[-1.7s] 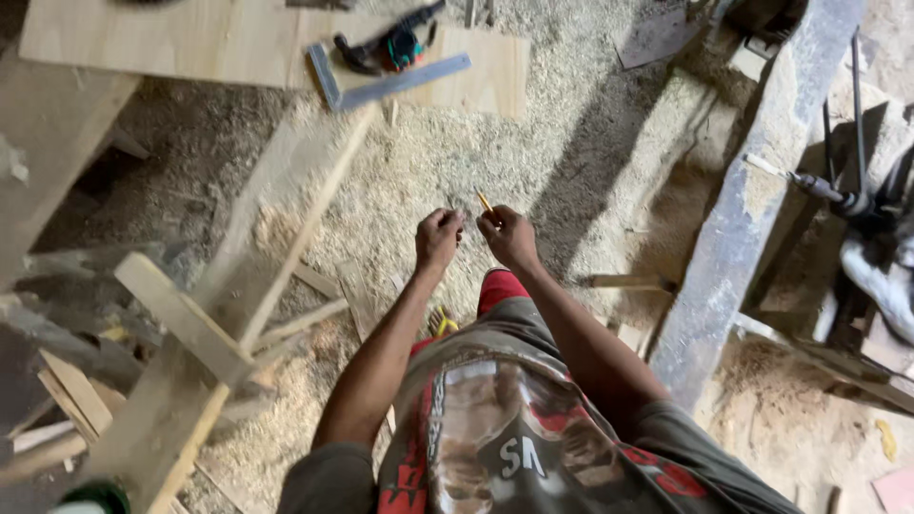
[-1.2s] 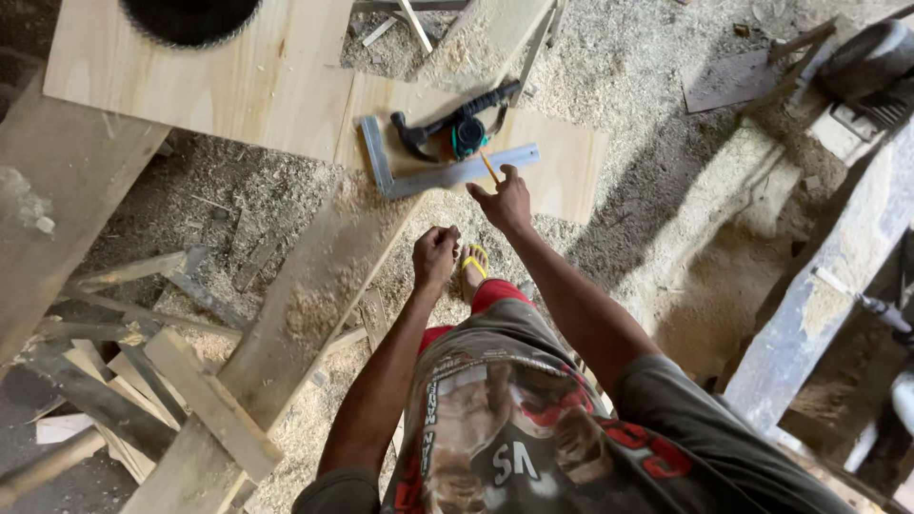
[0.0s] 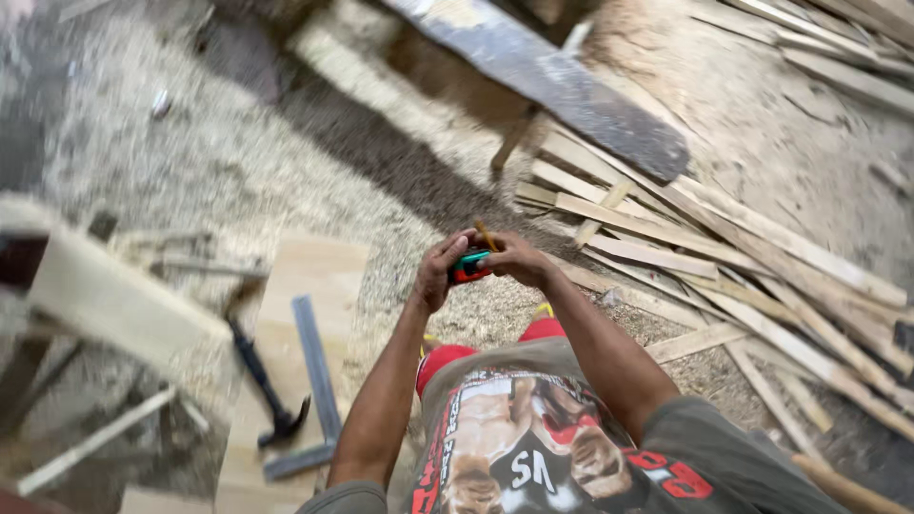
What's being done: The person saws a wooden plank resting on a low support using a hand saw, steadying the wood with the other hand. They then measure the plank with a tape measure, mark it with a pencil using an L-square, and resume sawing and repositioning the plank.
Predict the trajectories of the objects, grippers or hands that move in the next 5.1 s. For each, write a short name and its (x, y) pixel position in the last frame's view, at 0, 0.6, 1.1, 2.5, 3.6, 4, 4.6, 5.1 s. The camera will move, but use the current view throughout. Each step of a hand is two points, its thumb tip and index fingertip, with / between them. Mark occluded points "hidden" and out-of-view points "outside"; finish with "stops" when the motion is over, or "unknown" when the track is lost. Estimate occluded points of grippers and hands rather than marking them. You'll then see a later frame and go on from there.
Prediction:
yellow pencil: (486, 236) (770, 269) (873, 179) outside outside outside outside outside
teal and black tape measure: (470, 264) (746, 257) (815, 165) outside outside outside outside outside
left hand: (461, 240)/(474, 232) (730, 275)/(712, 265) (784, 187)/(757, 180) outside outside outside outside outside
right hand: (480, 264)/(467, 242) (731, 269)/(737, 272) (845, 176)/(848, 177) outside outside outside outside outside

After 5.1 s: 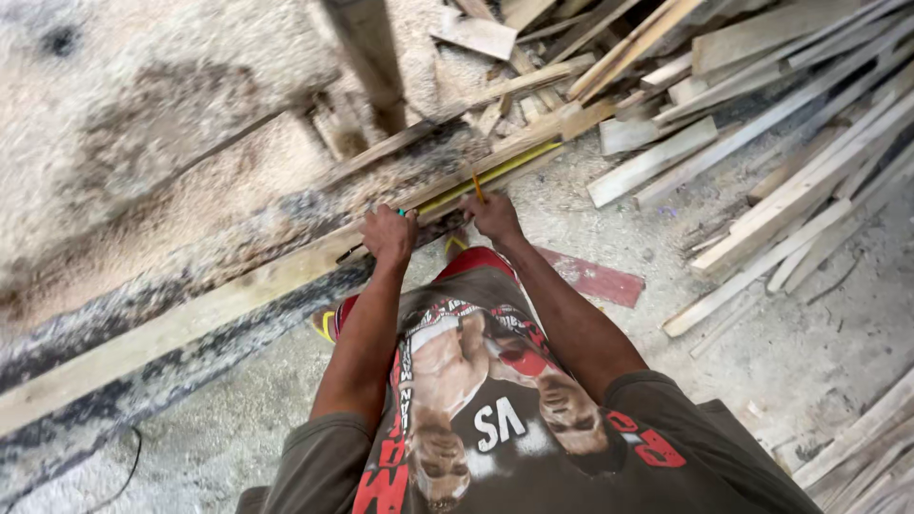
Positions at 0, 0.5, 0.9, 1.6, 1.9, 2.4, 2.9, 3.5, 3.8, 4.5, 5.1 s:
yellow pencil: (477, 187) (301, 262) (270, 298) (296, 299) (312, 291) (316, 290) (290, 303) (271, 308) (264, 309) stops
teal and black tape measure: (398, 216) (234, 296) (204, 308) hidden hidden hidden hidden hidden hidden hidden hidden
left hand: (415, 205)/(387, 207) (253, 288)/(226, 288) (228, 301)/(193, 304) (237, 301)/(199, 305) (274, 288)/(236, 290) (281, 282)/(247, 284) (262, 291)/(227, 296) (242, 296)/(219, 299) stops
right hand: (458, 192)/(461, 209) (272, 246)/(272, 264) (240, 295)/(245, 288) (270, 288)/(275, 283) (288, 281)/(292, 276) (289, 280)/(294, 275) (266, 294)/(269, 290) (248, 300)/(251, 296) (241, 302)/(243, 298) (235, 306)/(239, 301) (235, 307)/(240, 303)

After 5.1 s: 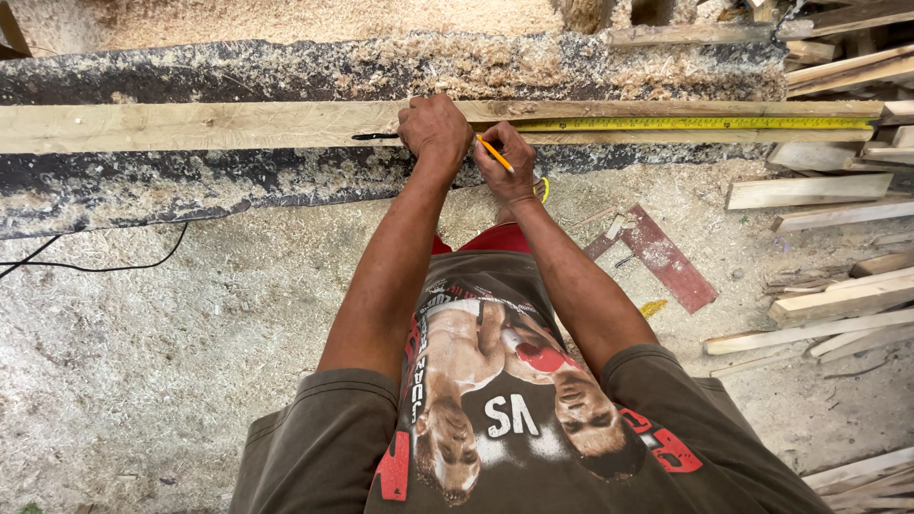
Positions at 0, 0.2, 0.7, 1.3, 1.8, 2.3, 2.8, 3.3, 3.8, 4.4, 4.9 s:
yellow pencil: (496, 154) (494, 153) (491, 154) (489, 142) (533, 115) (602, 112) (418, 96) (437, 97) (584, 32) outside (626, 44)
teal and black tape measure: hidden hidden hidden hidden hidden hidden hidden hidden (526, 28) outside outside
left hand: (458, 118)/(429, 119) (457, 121)/(428, 118) (456, 118)/(430, 114) (452, 119)/(437, 109) (497, 137)/(461, 125) (516, 124)/(488, 123) (400, 124)/(378, 137) (413, 113)/(405, 134) (564, 23)/(524, 1) outside (596, 27)/(603, 1)
right hand: (474, 135)/(484, 133) (473, 133)/(484, 132) (471, 133)/(480, 133) (458, 120)/(470, 120) (494, 103)/(503, 102) (574, 91)/(563, 128) (385, 94)/(391, 120) (408, 95)/(414, 107) (566, 25)/(565, 28) outside (614, 21)/(607, 37)

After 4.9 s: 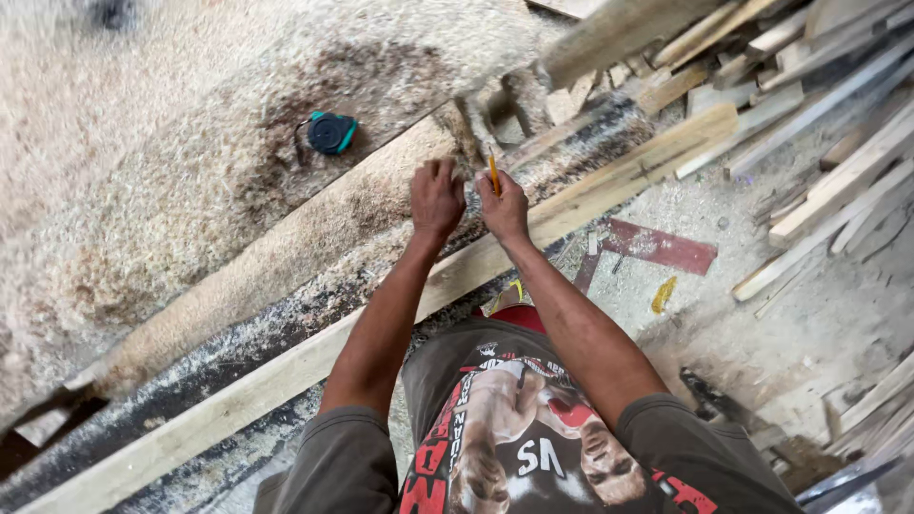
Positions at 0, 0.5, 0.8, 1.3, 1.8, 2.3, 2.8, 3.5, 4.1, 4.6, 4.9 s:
yellow pencil: (494, 174) (649, 301) (686, 410) outside outside (736, 435) (577, 308) (472, 276) (466, 286) (445, 286) (466, 308)
small metal L-square: hidden hidden outside outside outside (806, 442) (586, 318) (407, 317) (423, 308) stops
left hand: (464, 172)/(459, 153) (619, 304)/(623, 301) (676, 408)/(679, 409) (682, 510)/(678, 500) outside/(683, 509) (781, 447)/(806, 421) (567, 269)/(555, 252) (390, 277)/(379, 270) (414, 272)/(396, 257) stops
right hand: (474, 167)/(477, 173) (652, 299)/(640, 301) (695, 414)/(686, 408) outside outside (737, 437)/(739, 443) (565, 325)/(573, 318) (461, 289)/(462, 290) (450, 290)/(444, 275) (429, 291)/(416, 271) (451, 315)/(439, 296)

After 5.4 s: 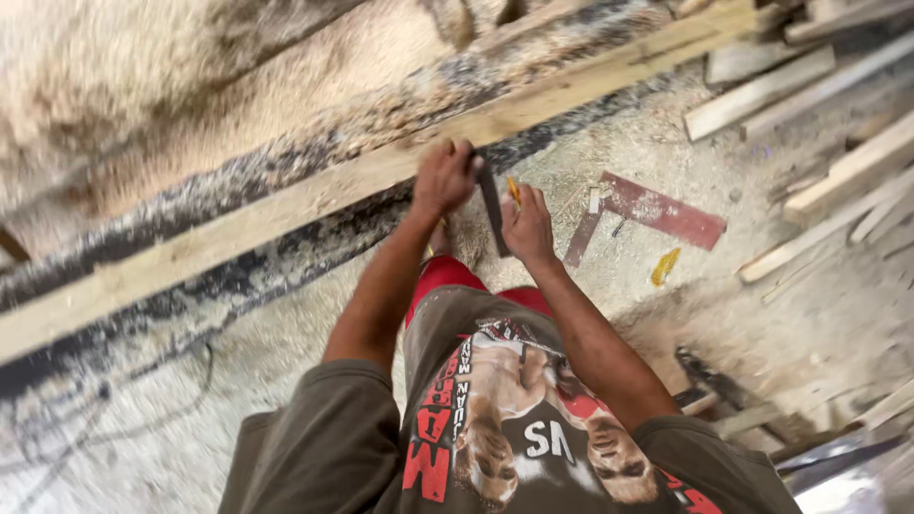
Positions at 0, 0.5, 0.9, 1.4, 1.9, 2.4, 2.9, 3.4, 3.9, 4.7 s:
yellow pencil: (514, 191) (642, 375) (623, 490) (643, 512) outside outside hidden hidden hidden hidden
small metal L-square: (488, 197) (671, 376) (648, 506) outside outside outside hidden hidden hidden hidden
hand saw with wooden handle: (766, 491) (766, 491) (766, 491) (766, 491) (766, 491) (804, 459) (657, 208) (432, 121) (498, 95) (719, 114)
long pale wooden plank: (336, 186) (336, 186) (336, 186) (336, 186) (336, 186) (336, 186) (336, 186) (336, 186) (373, 171) (534, 127)
left hand: (483, 155)/(470, 142) (675, 374)/(705, 349) (624, 472)/(651, 463) (645, 482)/(663, 470) (666, 458)/(681, 443) (699, 400)/(710, 376) (576, 220)/(571, 188) (379, 180)/(367, 129) (373, 172)/(365, 153) (554, 114)/(550, 85)
right hand: (501, 196)/(513, 187) (642, 381)/(641, 390) (631, 487)/(619, 495) outside (682, 486)/outside (724, 420)/(737, 433) (631, 260)/(642, 267) (468, 184)/(480, 182) (538, 177)/(546, 177) (737, 197)/(742, 196)

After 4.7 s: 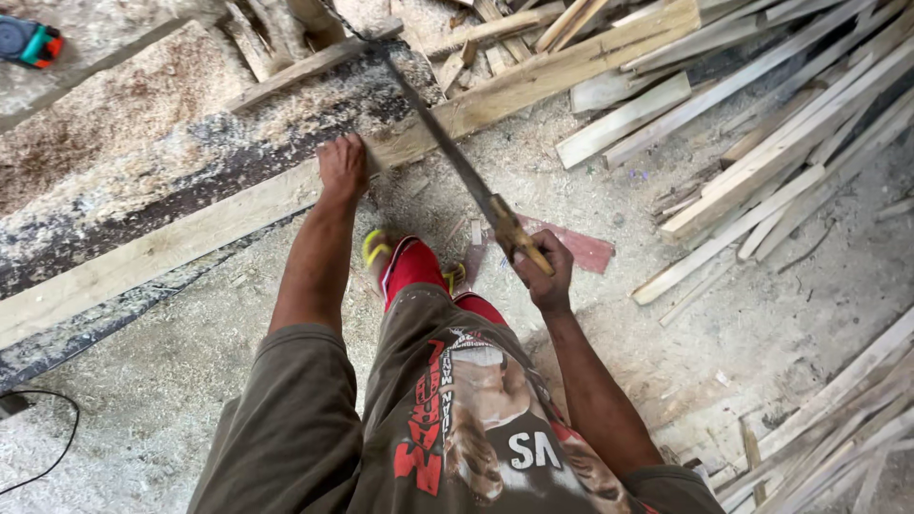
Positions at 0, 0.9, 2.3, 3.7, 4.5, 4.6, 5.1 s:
hand saw with wooden handle: (468, 174) (497, 74) (485, 96) (486, 125) (460, 97) (466, 107) (456, 95)
long pale wooden plank: (307, 188) (381, 112) (391, 128) stops
left hand: (362, 166)/(352, 137) (435, 115)/(435, 83) (444, 81)/(427, 97) (455, 93)/(435, 107) (451, 102)/(435, 116) (451, 102)/(434, 117) (453, 109)/(434, 113)
right hand: (520, 254)/(526, 253) (518, 150)/(526, 149) (523, 156)/(526, 130) (523, 189)/(526, 154) (491, 158)/(494, 128) (496, 167)/(501, 136) (486, 158)/(489, 128)

